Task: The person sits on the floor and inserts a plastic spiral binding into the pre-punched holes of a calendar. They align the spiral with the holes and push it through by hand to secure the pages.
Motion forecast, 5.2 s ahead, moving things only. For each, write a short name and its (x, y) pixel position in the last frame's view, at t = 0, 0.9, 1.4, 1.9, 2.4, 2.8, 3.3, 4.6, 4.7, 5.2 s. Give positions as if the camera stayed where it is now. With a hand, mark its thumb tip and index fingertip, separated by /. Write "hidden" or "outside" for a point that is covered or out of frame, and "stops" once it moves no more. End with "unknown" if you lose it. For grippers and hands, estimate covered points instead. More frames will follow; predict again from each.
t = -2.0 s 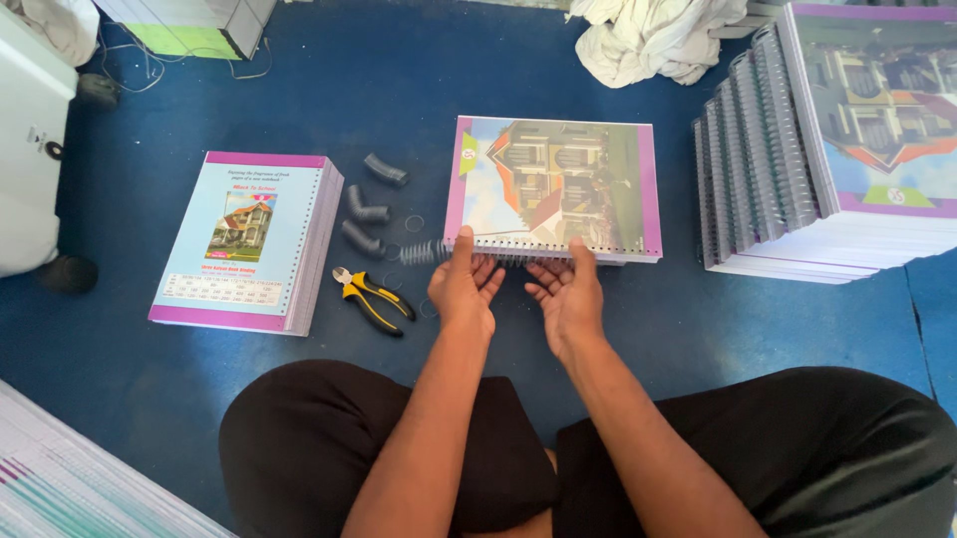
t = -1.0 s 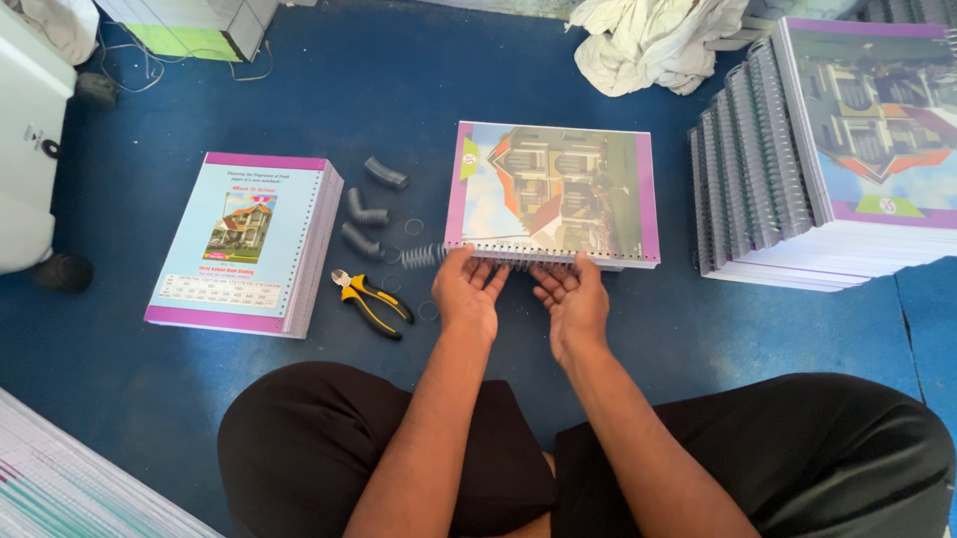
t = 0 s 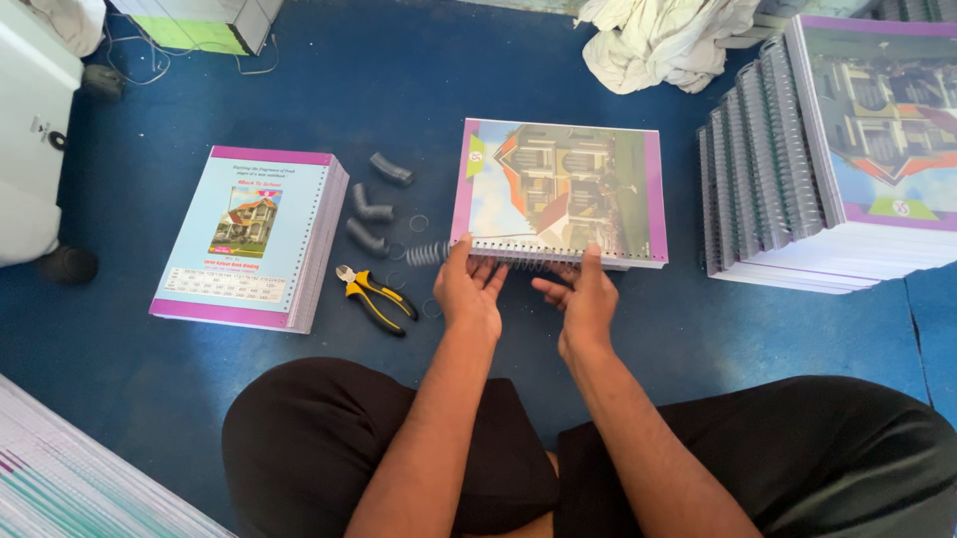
left hand: (464, 240)/(470, 242) (463, 236)/(474, 241) (467, 240)/(476, 239) (472, 246)/(473, 243) (465, 236)/(473, 239) (479, 240)/(477, 249) (473, 246)/(476, 242) (490, 249)/(485, 243) (490, 243)/(487, 247) (480, 242)/(482, 240)
right hand: (595, 246)/(562, 254) (573, 247)/(551, 263) (590, 248)/(565, 256) (594, 241)/(563, 261) (594, 242)/(565, 256) (588, 243)/(565, 256) (594, 247)/(569, 256) (564, 246)/(552, 247) (550, 250)/(545, 244) (556, 243)/(547, 261)

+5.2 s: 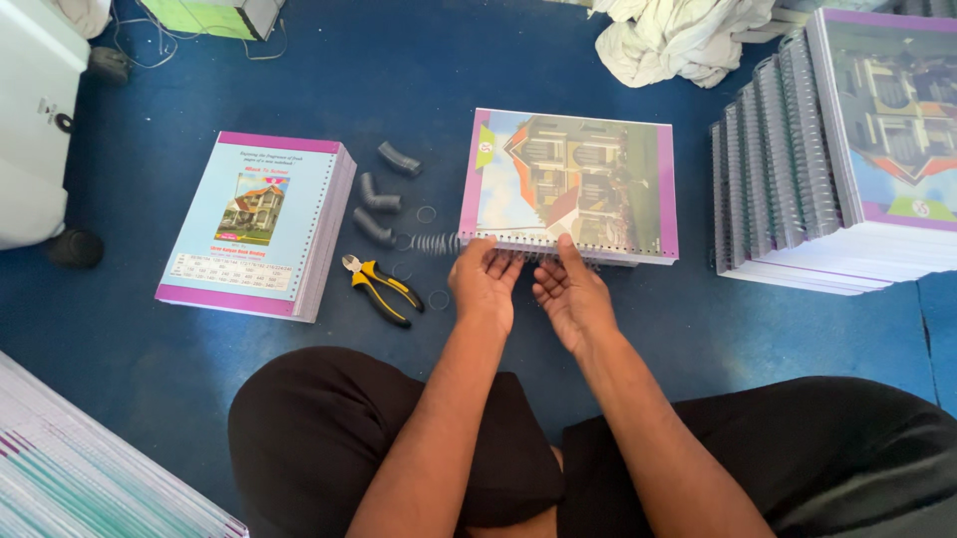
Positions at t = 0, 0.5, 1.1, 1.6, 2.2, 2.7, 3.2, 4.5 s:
left hand: (487, 235)/(488, 233) (485, 227)/(492, 240) (490, 229)/(489, 247) (484, 239)/(483, 235) (472, 228)/(475, 230) (468, 224)/(474, 242) (471, 231)/(484, 230) (490, 241)/(487, 236)
right hand: (564, 238)/(554, 256) (556, 248)/(558, 242) (557, 252)/(564, 242) (562, 243)/(551, 250) (571, 240)/(558, 252) (610, 246)/(577, 248) stops

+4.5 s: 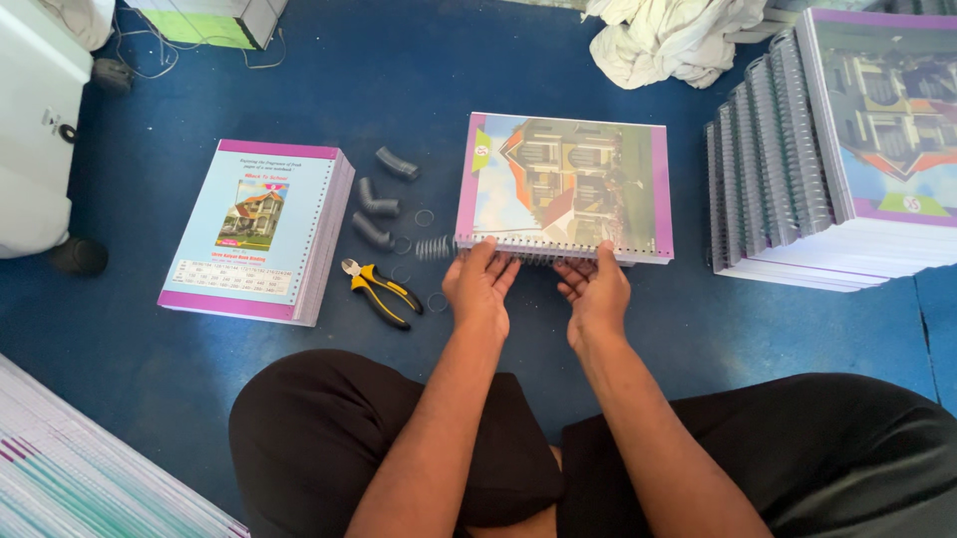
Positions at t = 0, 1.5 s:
left hand: (489, 242)/(486, 238) (480, 253)/(479, 264)
right hand: (609, 240)/(581, 247) (584, 238)/(566, 254)

